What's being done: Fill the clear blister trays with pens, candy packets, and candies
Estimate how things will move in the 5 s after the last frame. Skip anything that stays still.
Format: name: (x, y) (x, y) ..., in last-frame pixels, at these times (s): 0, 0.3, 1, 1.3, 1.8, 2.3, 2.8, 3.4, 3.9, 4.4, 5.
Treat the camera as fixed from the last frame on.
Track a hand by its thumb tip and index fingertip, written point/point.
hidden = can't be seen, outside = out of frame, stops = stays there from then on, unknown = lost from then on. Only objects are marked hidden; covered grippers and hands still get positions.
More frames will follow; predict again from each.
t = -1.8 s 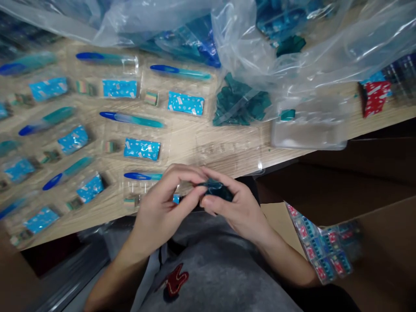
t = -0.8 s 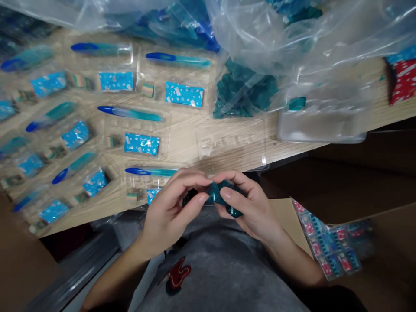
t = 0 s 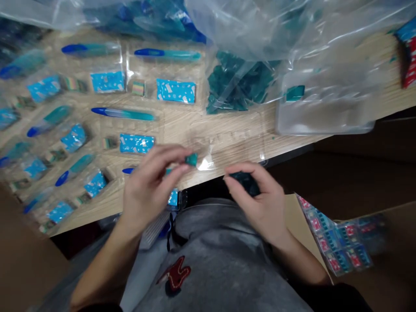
handful of teal candies: (244, 183) (255, 170) (249, 174) (243, 182) (247, 196) (242, 181) (244, 169) (256, 172) (246, 185) (243, 188) (258, 170)
teal square candy: (191, 159) (199, 142) (201, 142) stops
teal square candy: hidden hidden hidden hidden (225, 190) (220, 173) hidden hidden hidden hidden hidden
teal square candy: hidden hidden hidden hidden hidden hidden hidden (227, 168) (226, 183) (229, 189) (216, 138)
left hand: (190, 165)/(197, 153) (199, 146)/(207, 136) (203, 148)/(209, 134) (224, 184)/(238, 172) (224, 190)/(220, 189) (216, 175)/(220, 171) (195, 41)/(200, 46) (218, 175)/(234, 162) (224, 185)/(224, 177) (223, 190)/(229, 185) (222, 141)/(211, 143)
right hand: (225, 177)/(223, 173) (240, 162)/(239, 157) (235, 168)/(230, 153) (227, 183)/(220, 153) (223, 196)/(219, 189) (221, 178)/(223, 176) (230, 166)/(230, 154) (228, 173)/(235, 161) (221, 183)/(219, 172) (228, 183)/(219, 178) (243, 167)/(239, 151)

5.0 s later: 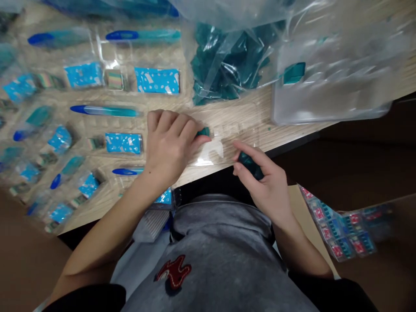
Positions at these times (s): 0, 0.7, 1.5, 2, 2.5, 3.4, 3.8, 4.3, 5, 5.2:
handful of teal candies: (250, 166) (254, 185) (240, 143) (240, 151) (240, 163) (261, 197) (274, 167) hidden hidden hidden
teal square candy: hidden (226, 177) (215, 129) (209, 128) (213, 128) (221, 129) stops
teal square candy: hidden hidden hidden hidden (226, 163) (227, 199) (236, 159) (223, 131) (237, 126) (237, 126)
teal square candy: hidden hidden hidden hidden hidden hidden hidden hidden (246, 170) (255, 157)
left hand: (211, 136)/(200, 138) (220, 184)/(230, 168) (204, 140)/(209, 131) (199, 132)/(203, 128) (221, 171)/(227, 151) (235, 202)/(217, 201) (230, 156)/(227, 162) (216, 135)/(222, 132) (231, 165)/(241, 158) (228, 161)/(234, 150)
right hand: (234, 163)/(230, 146) (220, 181)/(225, 174) (221, 131)/(211, 124) (227, 131)/(216, 131) (240, 104)/(208, 129) (229, 206)/(232, 194) (246, 162)/(225, 153) (237, 131)/(226, 128) (249, 181)/(239, 134) (260, 159)/(255, 146)

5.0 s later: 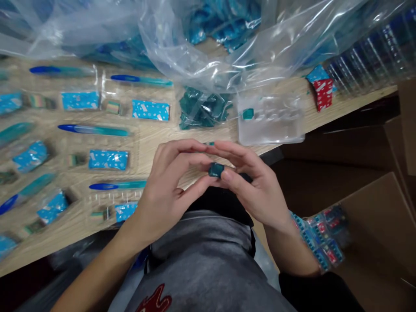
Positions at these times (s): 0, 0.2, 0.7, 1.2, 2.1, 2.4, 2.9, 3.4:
clear blister tray: (205, 142) (205, 142) (205, 142) (193, 157) (60, 234) (26, 241) (60, 223) (101, 230)
clear blister tray: (270, 118) (270, 118) (270, 118) (270, 118) (270, 118) (270, 118) (270, 118) (267, 127)
stack of clear blister trays: (270, 120) (270, 120) (270, 120) (270, 120) (270, 120) (270, 120) (270, 120) (267, 130)
teal square candy: (177, 150) (177, 150) (177, 150) (177, 150) (87, 193) (35, 218) (30, 215) (49, 231)
teal square candy: (189, 148) (189, 148) (189, 148) (189, 148) (120, 186) (91, 203) (86, 202) (101, 203)
teal square candy: (202, 146) (202, 146) (202, 146) (202, 146) (136, 185) (109, 201) (109, 199) (116, 201)
teal square candy: (211, 144) (211, 144) (211, 144) (211, 144) (134, 192) (117, 202) (121, 199) (131, 200)
teal square candy: (216, 170) (225, 165) (224, 151) (224, 142) (164, 182) (140, 198) (140, 196) (146, 199)
teal square candy: hidden (255, 175) hidden hidden hidden (147, 192) (179, 195) (334, 150)
left hand: (208, 169)/(214, 164) (207, 169)/(211, 161) (194, 152)/(199, 146) (192, 177)/(194, 177) (131, 229)/(112, 211) (64, 240)/(53, 228) (74, 217)/(80, 208) (252, 151)/(251, 156)
right hand: (217, 175)/(211, 146) (229, 166)/(224, 157) (231, 148)/(218, 151) (231, 167)/(237, 164) (148, 196)/(152, 181) (135, 192)/(138, 174) (169, 170)/(173, 166) (311, 148)/(323, 141)

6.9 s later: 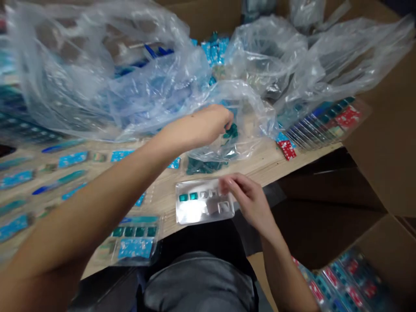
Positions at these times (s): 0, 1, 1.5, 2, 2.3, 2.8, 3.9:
handful of teal candies: hidden (185, 177) (190, 191) (210, 193) (233, 196) (237, 197) (231, 203)
teal square candy: hidden hidden (160, 158) (171, 176) (197, 195) (199, 194) hidden
right hand: (223, 175)/(215, 176) (194, 160)/(188, 163) (182, 186)/(189, 178) (210, 189)/(212, 183) (232, 193)/(236, 188) (231, 194)/(234, 190) (223, 202)/(225, 196)

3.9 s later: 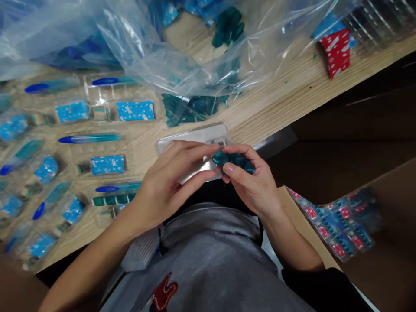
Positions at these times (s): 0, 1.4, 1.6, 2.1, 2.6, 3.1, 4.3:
handful of teal candies: (237, 162) (225, 159) (223, 162) (230, 180) (246, 146) (242, 157) (270, 152)
teal square candy: hidden hidden (204, 168) (211, 181) (211, 148) hidden (111, 136)
teal square candy: hidden hidden hidden hidden hidden (231, 153) (123, 132)
left hand: (210, 171)/(221, 151) (203, 165)/(211, 148) (200, 168)/(206, 157) (203, 181)/(204, 176) (205, 148)/(209, 144) (222, 160)/(225, 157) (187, 177)/(195, 179)
right hand: (222, 162)/(226, 151) (210, 164)/(201, 135) (206, 167)/(200, 147) (210, 181)/(209, 172) (225, 145)/(224, 134) (228, 152)/(221, 147) (235, 149)/(230, 135)

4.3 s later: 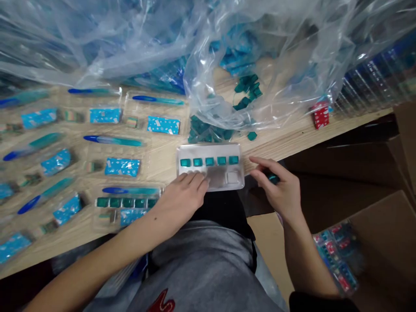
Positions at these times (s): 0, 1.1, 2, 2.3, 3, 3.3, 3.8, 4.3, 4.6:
clear blister tray: (211, 167) (125, 153) stops
handful of teal candies: (273, 178) (181, 173) hidden hidden hidden hidden hidden hidden hidden
teal square candy: hidden hidden (192, 185) (199, 193) (255, 182) (245, 187) (231, 195) (232, 162) (238, 161)
left hand: (198, 190)/(204, 193) (95, 208)/(116, 192) (187, 190)/(192, 176) (186, 197)/(201, 185) (238, 215)/(234, 216) (237, 194)/(240, 187) (222, 199)/(230, 201) (216, 221)/(218, 224) (214, 223)/(218, 227)
right hand: (245, 171)/(241, 159) (157, 170)/(147, 167) (190, 191)/(182, 165) (198, 197)/(192, 186) (258, 185)/(253, 175) (249, 189)/(242, 183) (239, 194)/(228, 192) (229, 166)/(225, 160) (233, 165)/(230, 159)

